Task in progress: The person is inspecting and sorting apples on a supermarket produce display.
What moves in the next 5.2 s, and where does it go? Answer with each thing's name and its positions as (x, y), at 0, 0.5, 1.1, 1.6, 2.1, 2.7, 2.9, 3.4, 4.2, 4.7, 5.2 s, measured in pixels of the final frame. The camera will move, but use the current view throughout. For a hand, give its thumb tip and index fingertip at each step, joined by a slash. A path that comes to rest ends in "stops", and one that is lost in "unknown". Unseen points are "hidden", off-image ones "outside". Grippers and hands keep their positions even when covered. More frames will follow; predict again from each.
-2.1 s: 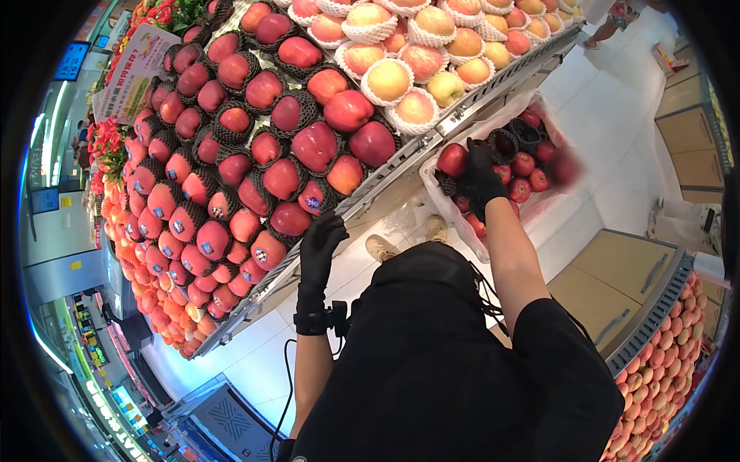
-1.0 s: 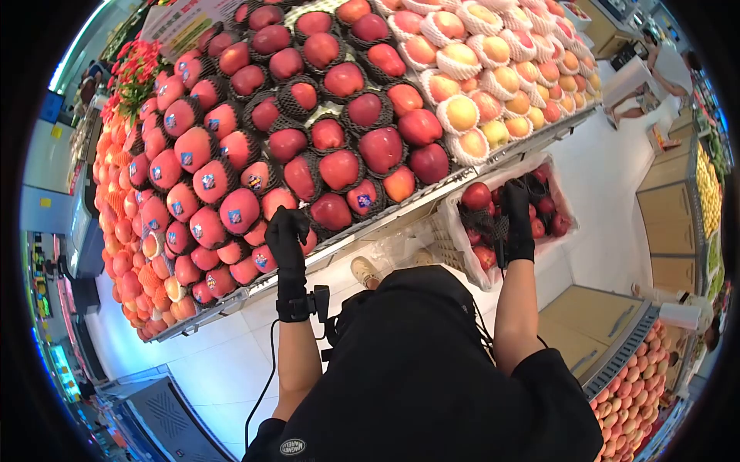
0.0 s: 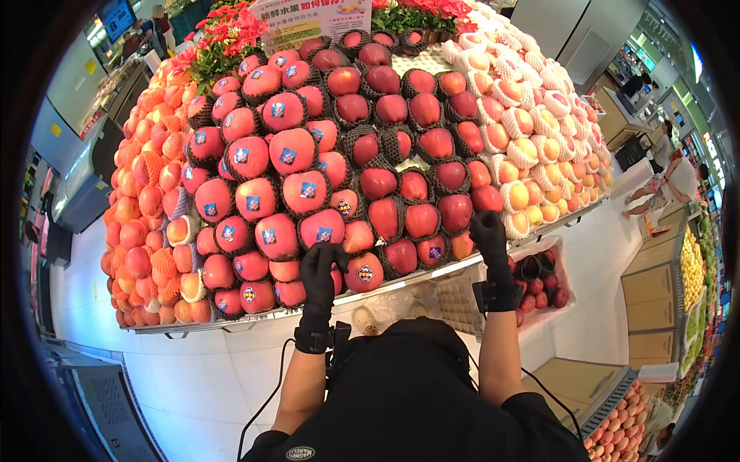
red apple with yellow blush: (414, 38) (414, 38) (414, 38) (414, 38) (414, 38) (414, 38) (415, 38) (410, 41) (411, 58) (417, 55) (434, 107)
black foam net sleeve: (413, 46) (413, 46) (413, 46) (413, 46) (413, 46) (413, 46) (414, 44) (410, 46) (412, 62) (417, 52) (433, 103)
left hand: (328, 247)/(339, 254) (338, 233)/(351, 240) (373, 217)/(383, 222) (380, 185)/(389, 190) (367, 172)/(374, 172) (357, 169)/(359, 169) (351, 168)/(356, 171) (344, 169)/(356, 173) (352, 172)/(363, 172) (346, 180)/(357, 182) (342, 179)/(347, 176)
right hand: (474, 217)/(477, 220) (466, 190)/(463, 200) (471, 167)/(465, 162) (478, 148)/(472, 148) (463, 106)/(464, 97) (425, 60)/(428, 42) (415, 53)/(422, 27) (399, 45)/(408, 33) (412, 58)/(418, 43) (417, 55)/(423, 35) (432, 106)/(446, 82)

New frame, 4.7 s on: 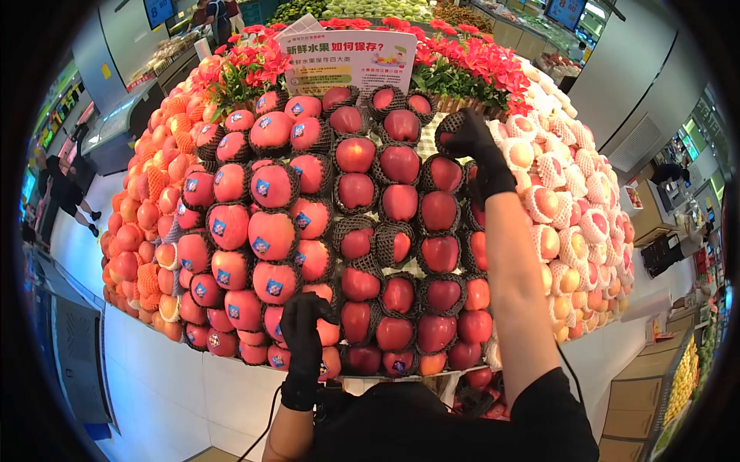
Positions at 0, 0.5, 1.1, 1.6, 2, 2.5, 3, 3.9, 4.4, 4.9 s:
red apple with yellow blush: (451, 135) (439, 229) (375, 289) (364, 301) (331, 312) (356, 321) (368, 317) (373, 308) (371, 303) (362, 311)
black foam net sleeve: (452, 131) (442, 219) (376, 270) (355, 287) (325, 297) (345, 307) (356, 303) (366, 306) (368, 305) (360, 313)
left hand: (305, 302)/(317, 304) (297, 306)/(305, 301) (364, 306)/(362, 277) (339, 315)/(349, 293) (318, 325)/(320, 300) (326, 328)/(333, 306) (341, 313)/(355, 301) (344, 304)/(362, 291) (356, 322)/(349, 290) (334, 314)/(347, 299)
right hand: (448, 139)/(462, 113) (431, 236)/(462, 201) (383, 288)/(397, 255) (389, 282)/(379, 272) (348, 288)/(340, 274) (383, 299)/(373, 288) (394, 287)/(385, 287) (404, 289)/(389, 296) (400, 297)/(389, 294) (387, 295)/(374, 300)

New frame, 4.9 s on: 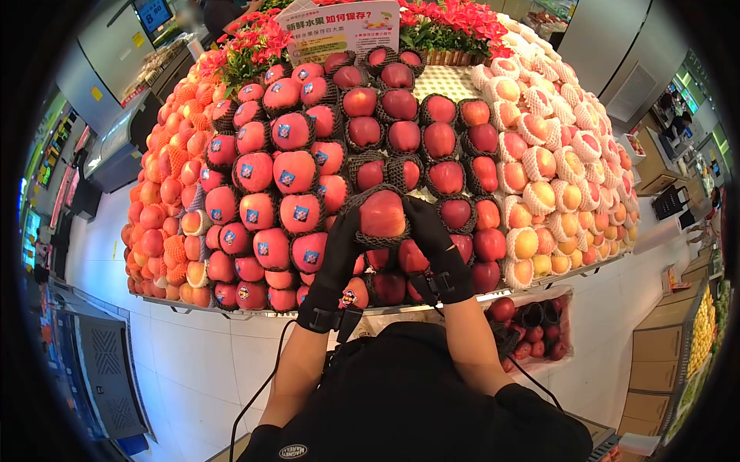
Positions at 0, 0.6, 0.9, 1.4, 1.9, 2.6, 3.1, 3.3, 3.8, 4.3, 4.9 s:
red apple with yellow blush: (383, 215) (381, 224) (400, 232) (455, 213) (475, 220) (474, 218) (470, 222) (459, 218) (455, 217) (468, 222) (485, 196)
black foam net sleeve: (380, 223) (381, 226) (399, 237) (439, 211) (459, 213) (455, 211) (450, 214) (439, 211) (429, 209) (429, 206) (399, 222)
left hand: (357, 218)/(368, 208) (357, 248)/(356, 229) (376, 260)/(376, 240) (449, 230)/(426, 202) (456, 228)/(442, 211) (459, 237)/(447, 211) (454, 231)/(445, 207) (439, 217)/(433, 206) (425, 217)/(429, 218) (421, 220)/(434, 211) (407, 237)/(400, 215)
right hand: (402, 197)/(392, 208) (413, 217)/(397, 207) (427, 230)/(414, 216) (469, 223)/(465, 199) (474, 239)/(477, 199) (473, 241)/(483, 199) (474, 248)/(479, 203) (457, 242)/(471, 199) (445, 245)/(464, 197) (454, 243)/(465, 202) (497, 202)/(481, 190)

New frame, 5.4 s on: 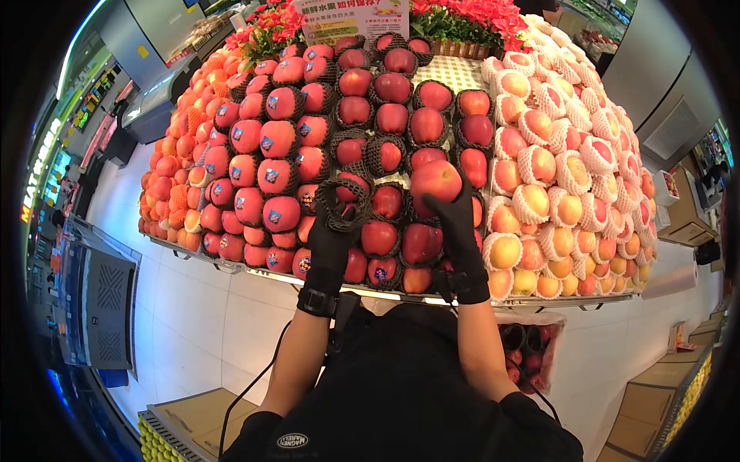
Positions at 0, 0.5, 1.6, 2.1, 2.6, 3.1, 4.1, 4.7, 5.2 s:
red apple with yellow blush: (436, 185) (423, 190) (386, 157) (348, 181) (353, 194) (352, 215) (476, 344) (522, 399) (512, 389)
black foam net sleeve: (343, 202) (337, 209) (318, 193) (307, 194) (285, 196) (280, 206) (354, 217) (395, 250) (423, 288)
left hand: (334, 211)/(335, 191) (339, 217)/(330, 194) (296, 190)/(314, 181) (288, 191)/(304, 183) (266, 189)/(283, 182) (264, 195)/(278, 188) (357, 255)/(357, 224) (381, 276)/(388, 259) (411, 308)/(420, 287)
right hand: (428, 194)/(450, 168) (418, 199)/(430, 177) (373, 191)/(403, 164) (351, 201)/(373, 172) (375, 197)/(371, 191) (355, 225)/(382, 211) (484, 340)/(487, 335) (519, 391)/(527, 393) (505, 382)/(519, 388)

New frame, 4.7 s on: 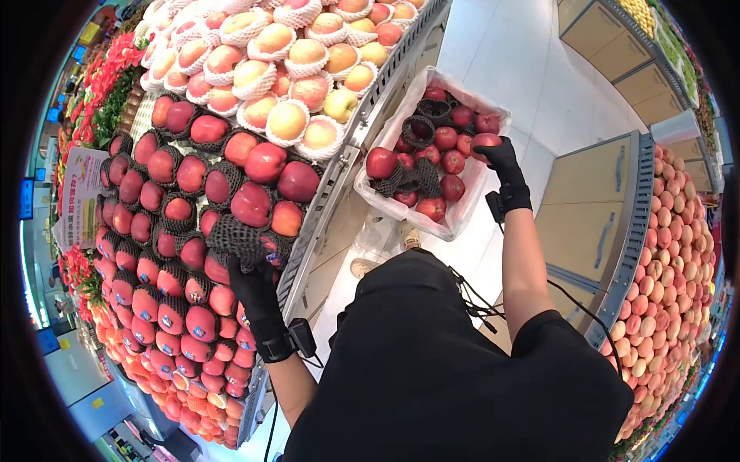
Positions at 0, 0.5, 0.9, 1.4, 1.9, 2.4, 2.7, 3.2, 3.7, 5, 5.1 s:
red apple with yellow blush: (486, 147) (474, 152) stops
black foam net sleeve: (237, 240) (286, 213) (299, 221) (335, 209) (366, 189) (369, 191) (417, 138) (468, 117) (461, 120) (431, 138) (431, 138)
left hand: (257, 261)/(245, 248) (288, 246)/(269, 229) (297, 260)/(279, 239) (313, 240)/(308, 223) (345, 209)/(337, 193) (348, 210)/(332, 199) (328, 210)/(317, 206) (303, 234)/(299, 229) (291, 253)/(289, 247) (210, 323)/(224, 307) (208, 323)/(221, 309)
right hand: (473, 147)/(485, 138) (464, 156)/(480, 143) (462, 160)/(474, 145) (460, 141)/(469, 135) (364, 194)/(367, 179) (355, 190)/(359, 185) (417, 137)/(415, 143) (471, 123)/(478, 124) (468, 114)/(474, 114) (351, 180)/(350, 184) (335, 189)/(335, 193)

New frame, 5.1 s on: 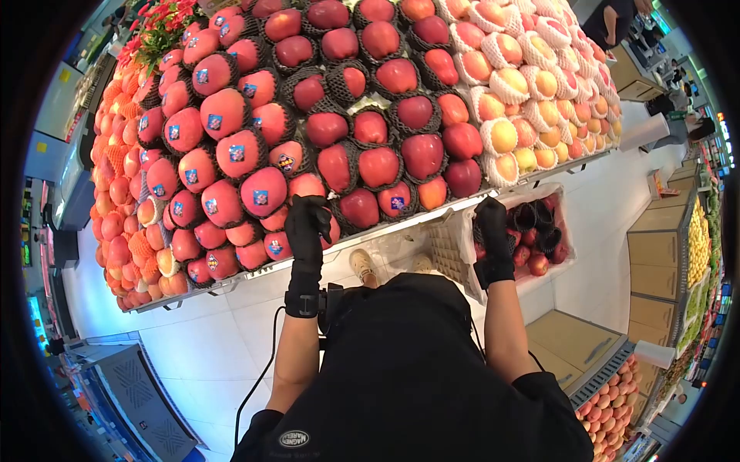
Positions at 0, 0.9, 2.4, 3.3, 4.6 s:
left hand: (294, 202)/(321, 204) (312, 192)/(322, 185) (354, 163)/(351, 154) (340, 156)/(346, 156) (342, 158)/(345, 156)
right hand: (481, 208)/(477, 210) (429, 137)/(421, 134) outside outside outside

